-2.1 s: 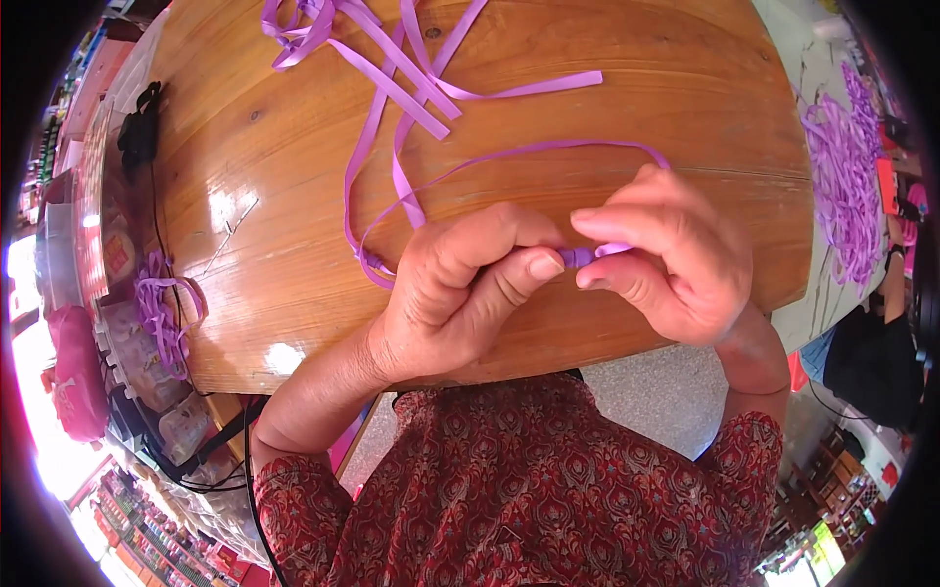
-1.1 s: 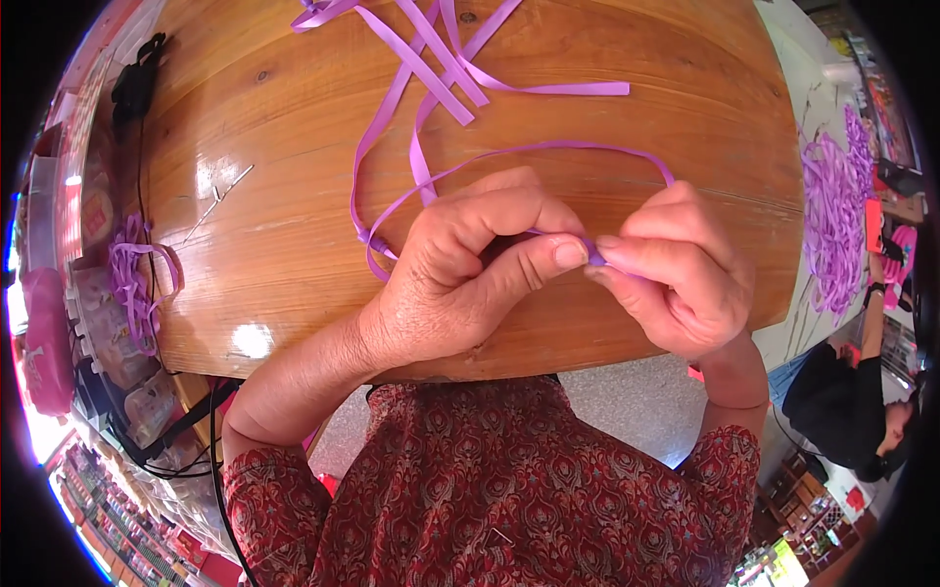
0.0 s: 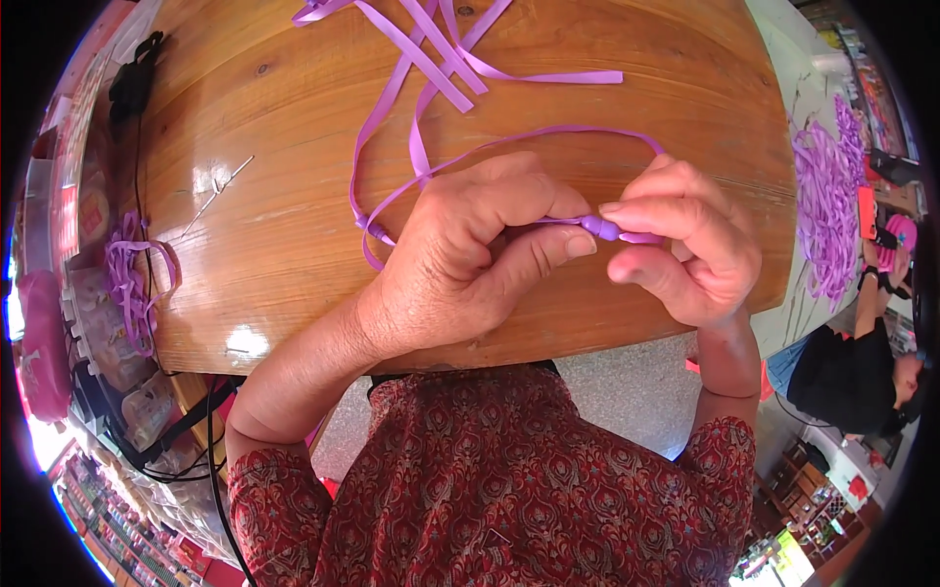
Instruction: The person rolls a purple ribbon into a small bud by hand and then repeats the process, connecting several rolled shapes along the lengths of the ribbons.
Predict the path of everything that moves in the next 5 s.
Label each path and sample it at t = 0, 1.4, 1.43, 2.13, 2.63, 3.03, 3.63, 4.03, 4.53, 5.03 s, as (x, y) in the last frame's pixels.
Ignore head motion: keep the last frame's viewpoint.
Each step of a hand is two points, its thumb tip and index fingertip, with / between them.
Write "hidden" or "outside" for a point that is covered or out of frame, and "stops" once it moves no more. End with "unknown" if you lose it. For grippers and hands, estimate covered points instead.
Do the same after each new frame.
purple ribbon with bead clasp: (599, 227) (622, 249) (620, 250) (609, 248) (611, 260) (608, 258) (613, 254) (611, 257) (608, 287) (602, 314)
left hand: (583, 246)/(586, 228) (599, 276)/(605, 245) (599, 275)/(606, 245) (599, 273)/(598, 254) (591, 282)/(583, 267) (589, 272)/(582, 264) (594, 279)/(593, 249) (588, 281)/(590, 247) (579, 308)/(586, 271) (591, 351)/(576, 305)
right hand: (600, 255)/(614, 215) (630, 275)/(647, 237) (628, 274)/(645, 236) (618, 265)/(631, 231) (615, 281)/(630, 242) (610, 280)/(623, 237) (612, 266)/(620, 196) (614, 281)/(625, 220) (622, 299)/(628, 260) (617, 320)/(609, 279)

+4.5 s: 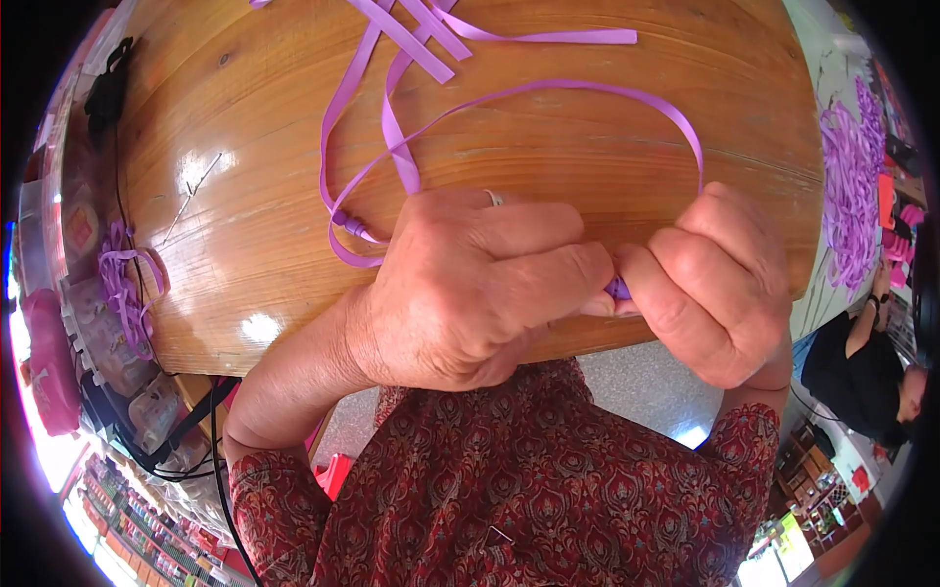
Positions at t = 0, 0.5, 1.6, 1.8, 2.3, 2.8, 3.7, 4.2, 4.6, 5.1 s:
purple ribbon with bead clasp: (618, 289) (610, 323) (605, 244) (599, 243) (600, 255) (603, 306) (614, 259) (600, 235) (661, 101) (847, 145)
left hand: (584, 312)/(592, 272) (595, 367)/(579, 314) (592, 290)/(592, 240) (585, 279)/(583, 230) (585, 280)/(591, 239) (576, 322)/(591, 294) (600, 311)/(593, 257) (593, 286)/(573, 243) (518, 190)/(475, 64) (555, 254)/(585, 213)
right hand: (634, 299)/(643, 258) (627, 324)/(619, 284) (621, 256)/(636, 210) (615, 243)/(624, 206) (615, 252)/(621, 208) (601, 310)/(616, 270) (647, 262)/(616, 323) (662, 202)/(625, 239) (705, 90)/(676, 114) unknown

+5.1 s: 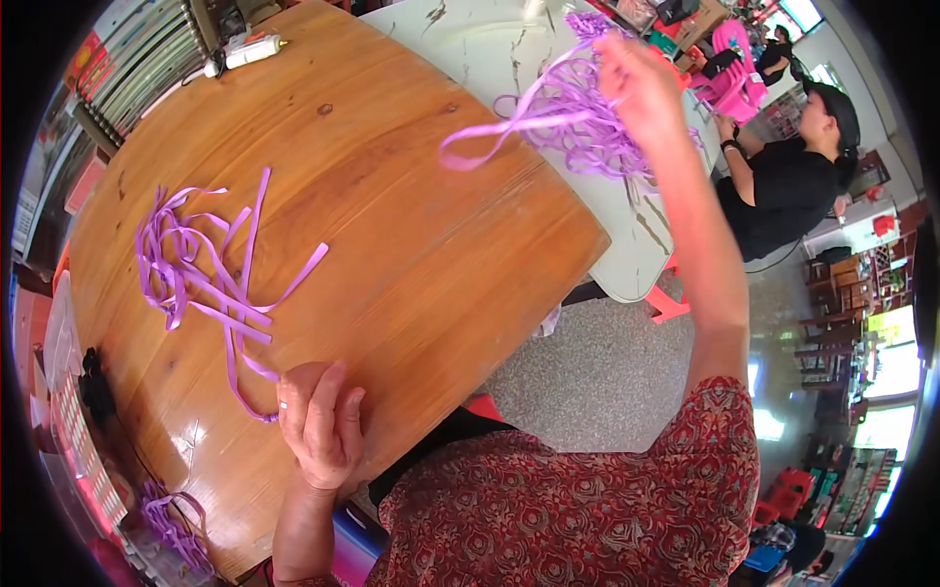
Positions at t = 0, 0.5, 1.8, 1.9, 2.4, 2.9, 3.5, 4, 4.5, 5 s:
purple satin ribbon: (291, 288) (291, 288) (242, 260) (290, 294) (321, 279) (319, 271) (382, 308) (383, 298) (379, 326) (379, 324)
left hand: (355, 390)/(338, 366) (371, 378)/(362, 370) (262, 363)/(184, 353) (266, 360)/(177, 343) (286, 339)/(280, 326) (247, 346)/(248, 326) (344, 323)/(302, 270) (356, 331)/(348, 330) (357, 349)/(353, 341) (353, 349)/(349, 341)
right hand: (608, 40)/(591, 47) (472, 124)/(466, 113) (267, 228)/(260, 230) (295, 272)/(289, 269) (395, 174)/(377, 167) (451, 170)/(437, 155) (413, 312)/(392, 304) (442, 279)/(426, 272) (412, 311)/(383, 283) (406, 344)/(385, 327)

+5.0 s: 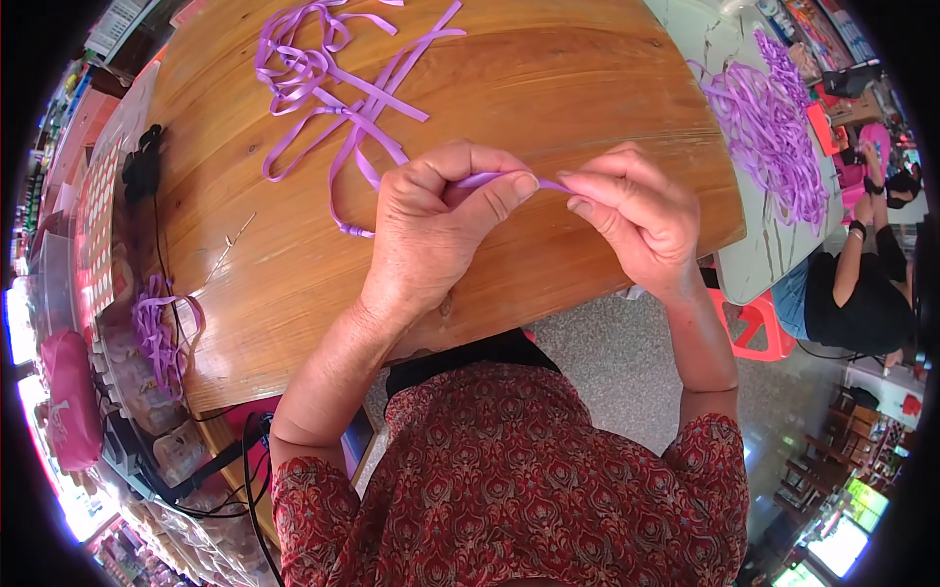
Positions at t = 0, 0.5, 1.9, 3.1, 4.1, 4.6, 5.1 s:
purple satin ribbon: (540, 183) (546, 193) (525, 176) (514, 157) (520, 160) stops
left hand: (524, 183)/(522, 174) (533, 177)/(533, 170) (521, 180)/(527, 176) (514, 168)/(512, 166) (510, 168)/(509, 163) (515, 163)/(517, 161) (505, 177)/(501, 169)
right hand: (574, 210)/(571, 178) (562, 252)/(542, 226) (539, 198)/(524, 165) (538, 169)/(539, 164) (546, 162)/(535, 150) (547, 168)/(541, 153) (541, 173)/(524, 143)

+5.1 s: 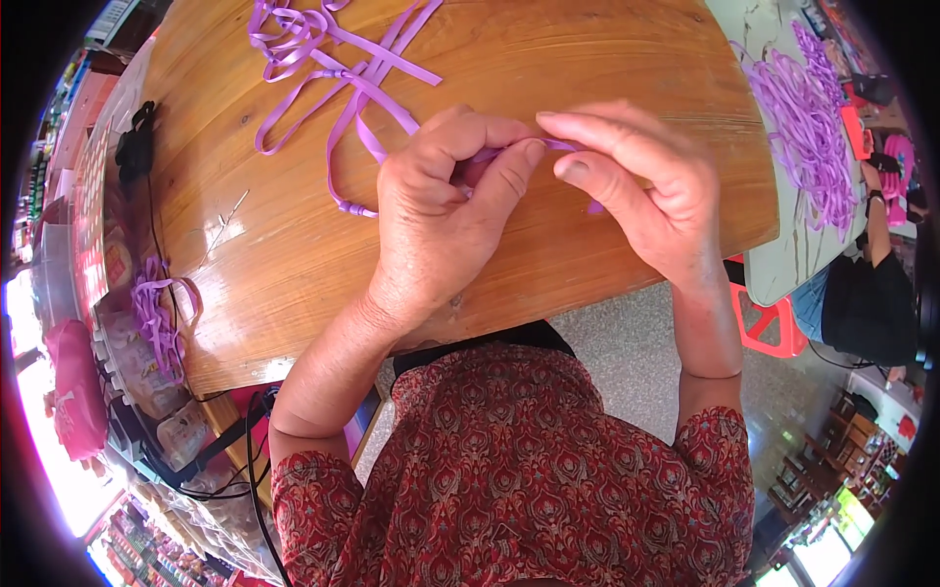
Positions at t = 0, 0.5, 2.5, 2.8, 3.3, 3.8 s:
purple satin ribbon: (552, 144) (562, 155) (498, 161) (542, 151) (555, 144) (554, 152)
left hand: (531, 154)/(527, 145) (527, 154)/(530, 142) (532, 153)/(533, 148) (543, 157)/(540, 155) (542, 154)/(544, 148) (534, 162)/(549, 146)
right hand: (575, 155)/(557, 118) (612, 181)/(614, 161) (572, 178)/(544, 135) (577, 156)/(570, 112) (577, 153)/(568, 150) (583, 153)/(585, 128)

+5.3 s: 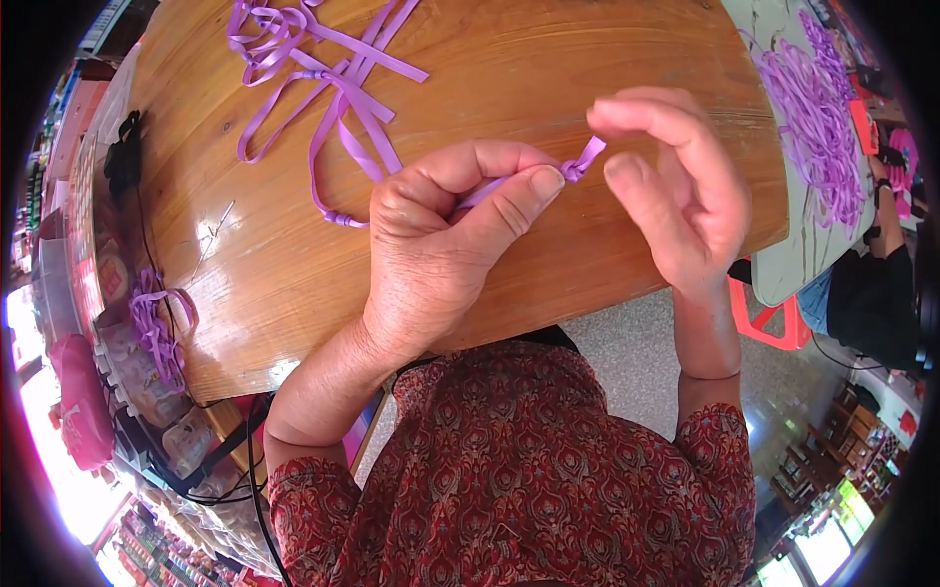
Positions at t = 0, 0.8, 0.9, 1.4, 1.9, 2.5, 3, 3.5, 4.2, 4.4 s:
purple satin ribbon: (570, 170) (572, 182) (573, 180) (559, 178) (560, 179) (532, 154) (485, 109) (485, 109) (473, 107) (430, 87)
left hand: (545, 186)/(550, 171) (544, 197)/(549, 186) (541, 191)/(544, 179) (534, 177)/(535, 170) (531, 182)/(532, 174) (328, 93)/(324, 62) (301, 77)/(301, 65) (318, 84)/(318, 72) (315, 88)/(307, 72) (301, 66)/(301, 61)
right hand: (607, 167)/(609, 116) (622, 178)/(630, 170) (619, 175)/(628, 162) (605, 198)/(615, 128) (598, 191)/(611, 177) (711, 93)/(711, 74) (614, 109)/(605, 83) (525, 160)/(520, 153) (523, 158)/(517, 150) (521, 161)/(516, 145)

